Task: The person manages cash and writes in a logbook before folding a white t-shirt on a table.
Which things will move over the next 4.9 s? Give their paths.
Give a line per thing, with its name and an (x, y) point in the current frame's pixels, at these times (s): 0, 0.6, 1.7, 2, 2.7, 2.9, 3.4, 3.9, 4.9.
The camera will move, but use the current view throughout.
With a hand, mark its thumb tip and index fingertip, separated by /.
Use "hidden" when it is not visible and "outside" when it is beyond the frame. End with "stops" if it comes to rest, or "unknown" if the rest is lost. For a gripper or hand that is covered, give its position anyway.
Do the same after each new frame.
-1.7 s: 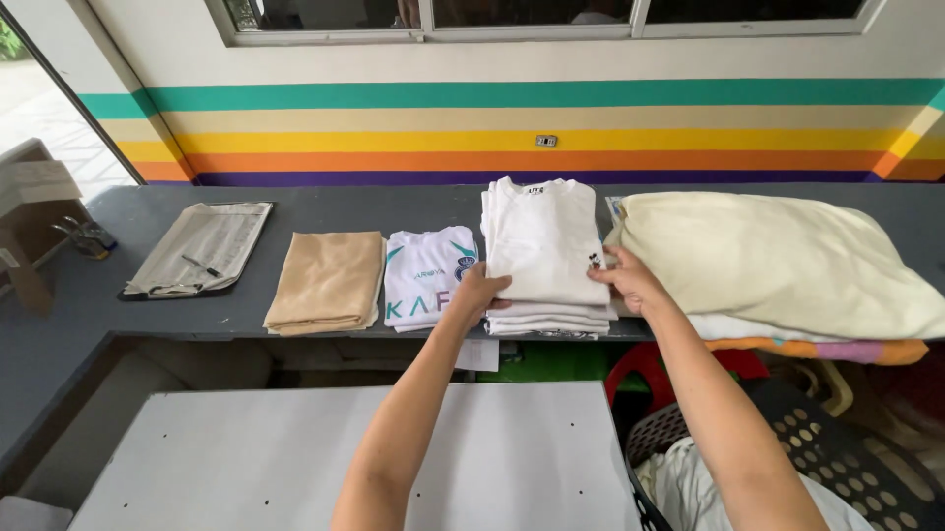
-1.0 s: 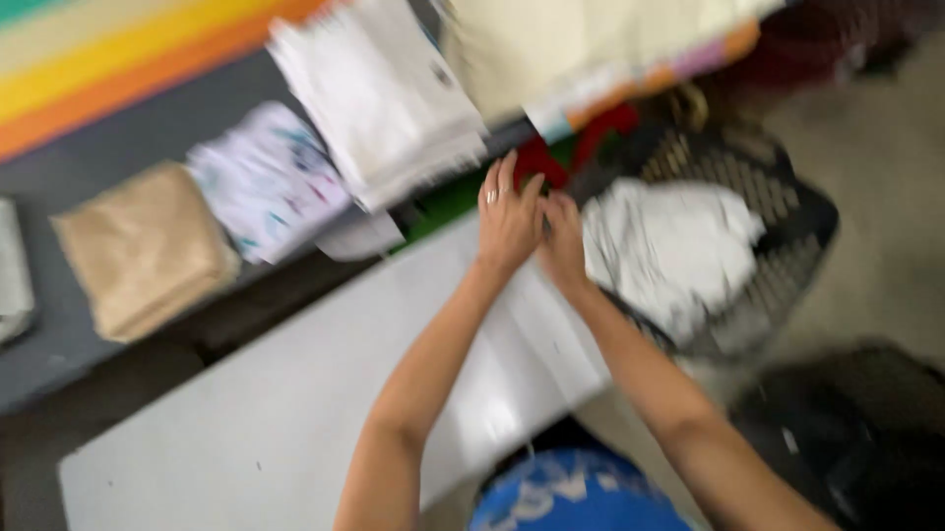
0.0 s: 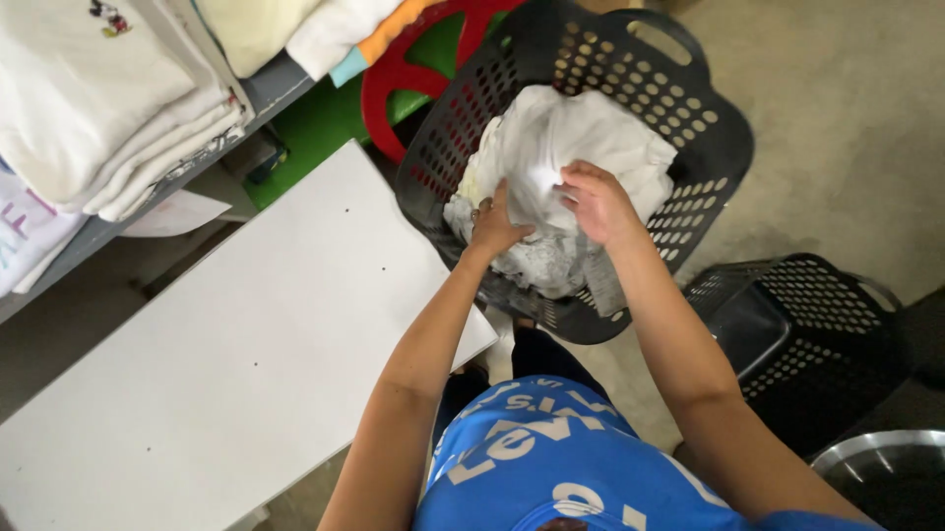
plain white t-shirt: (569, 155) (369, 244) (283, 339) (285, 345) (553, 396) (580, 365) (575, 444) (621, 410) (662, 491)
left hand: (530, 228)/(506, 186) (245, 229)/(283, 182) (179, 371)/(149, 389) (161, 380)/(175, 351) (531, 349)/(561, 343) (530, 274)/(541, 259) (635, 396)/(630, 388) (659, 387)/(656, 377) outside
right hand: (574, 172)/(574, 173) (507, 256)/(494, 223) (298, 317)/(295, 306) (328, 317)/(331, 304) (617, 391)/(608, 378) (709, 407)/(696, 402) (650, 394)/(635, 385) (687, 395)/(669, 383) (600, 371)/(617, 366)

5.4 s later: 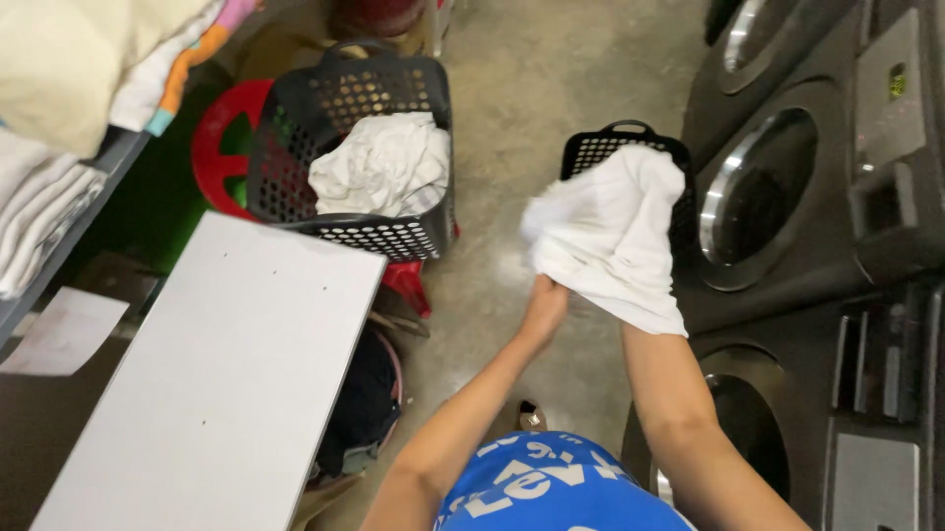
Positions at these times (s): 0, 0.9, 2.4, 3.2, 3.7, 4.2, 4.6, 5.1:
plain white t-shirt: (613, 236) (556, 274) outside outside (351, 526) (359, 529) outside outside
left hand: (575, 287)/(578, 266) (512, 281)/(522, 265) outside/(364, 505) outside outside outside (344, 528)/(349, 503) outside
right hand: (590, 269)/(616, 255) (659, 326)/(674, 319) (479, 461)/(478, 455) (436, 324)/(432, 325) (415, 366)/(399, 363) (364, 363)/(352, 361) outside/(385, 524) outside

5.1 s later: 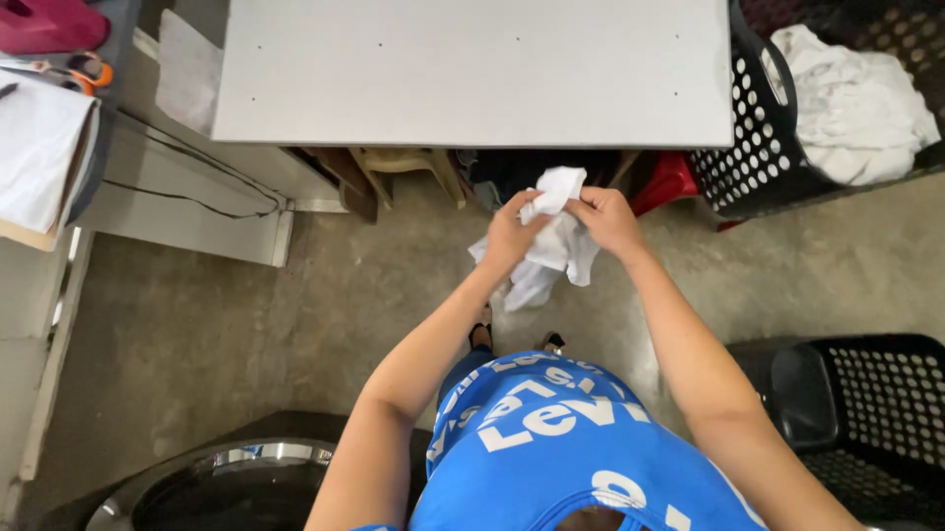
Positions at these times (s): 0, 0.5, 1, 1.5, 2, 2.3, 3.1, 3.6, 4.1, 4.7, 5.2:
plain white t-shirt: (549, 236) (529, 229) (477, 196) (466, 194) (491, 191) (493, 172) (489, 186) (479, 187) (425, 299) (499, 271) (560, 241)
left hand: (541, 217)/(523, 189) (504, 177)/(504, 150) (385, 163)/(409, 159) (270, 185)/(270, 160) (269, 178)/(287, 160) (260, 167)/(279, 146) (255, 158)/(253, 152) (266, 169)/(268, 155) (307, 249)/(276, 225) (426, 207)/(416, 170) (483, 134)/(492, 100)
right hand: (569, 209)/(575, 216) (575, 221)/(582, 184) (564, 210)/(556, 204) (659, 131)/(644, 123) (683, 117)/(675, 98) (716, 99)/(721, 90) (720, 103)/(720, 94) (702, 134)/(694, 121) (673, 341)/(624, 354) (606, 280)/(598, 266) (679, 176)/(658, 160)

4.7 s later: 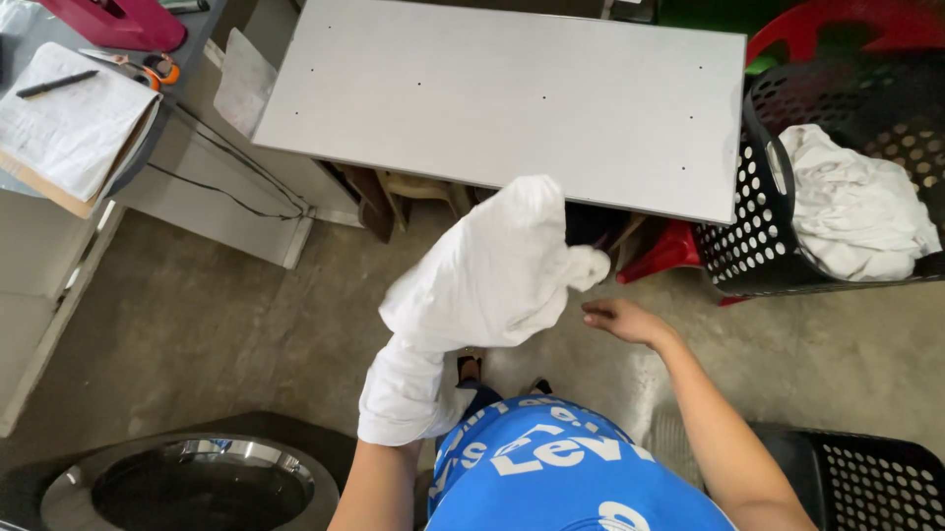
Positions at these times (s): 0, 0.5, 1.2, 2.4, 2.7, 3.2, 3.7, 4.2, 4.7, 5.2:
plain white t-shirt: (472, 288) (528, 266) (618, 1) outside (585, 39) outside outside (565, 70) (553, 58) (561, 2)
left hand: (414, 223)/(410, 194) (464, 167)/(476, 143) (458, 10)/(486, 16) outside (425, 67)/(420, 76) outside outside (389, 123)/(387, 129) (386, 107)/(374, 112) outside/(341, 2)
right hand: (586, 321)/(583, 309) (646, 224)/(633, 211) outside unknown

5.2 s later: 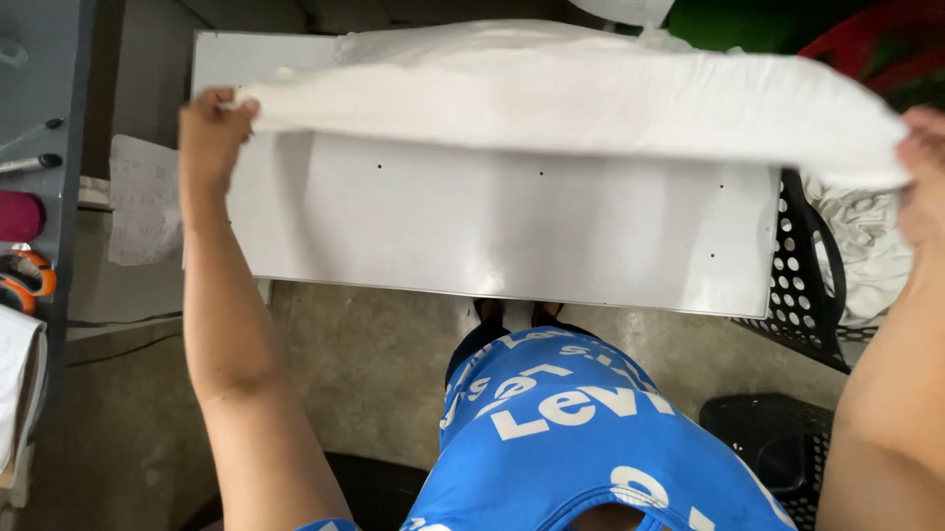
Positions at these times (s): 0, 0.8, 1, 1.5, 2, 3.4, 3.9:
plain white t-shirt: (561, 96) (545, 166) (547, 163) (537, 165) (547, 175) stops
left hand: (256, 106)/(248, 104) (312, 229)/(319, 213) (354, 188)/(362, 182) (364, 200)/(365, 193) (355, 199)/(353, 192) (605, 140)/(615, 136) (663, 116)/(650, 108)

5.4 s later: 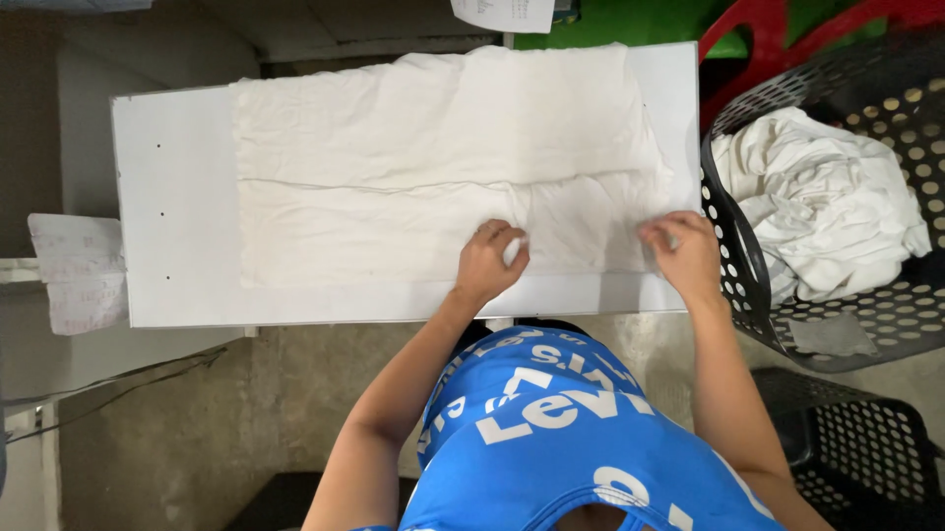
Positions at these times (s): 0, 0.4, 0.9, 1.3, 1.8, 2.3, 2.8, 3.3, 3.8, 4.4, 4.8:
plain white t-shirt: (450, 170) (443, 178) (446, 175) (432, 182) (432, 182) (408, 213) (427, 201) (395, 178) (396, 222) (401, 227) (412, 228)
left hand: (522, 243)/(521, 235) (506, 189)/(502, 214) (492, 191)/(494, 198) (532, 224)/(518, 199) (351, 204)/(333, 186) (247, 223)/(214, 211) (202, 108)/(196, 95) (109, 147)/(115, 137) (140, 231)/(148, 218) (169, 277)/(175, 263) (413, 187)/(402, 183)
right hand: (650, 232)/(651, 227) (638, 178)/(644, 191) (643, 179)/(646, 190) (622, 198)/(638, 177) (589, 185)/(610, 156) (572, 166)/(588, 146) (566, 55)/(590, 48) (592, 84)/(598, 63) (589, 191)/(590, 178) (576, 237)/(579, 222) (572, 192)/(578, 197)

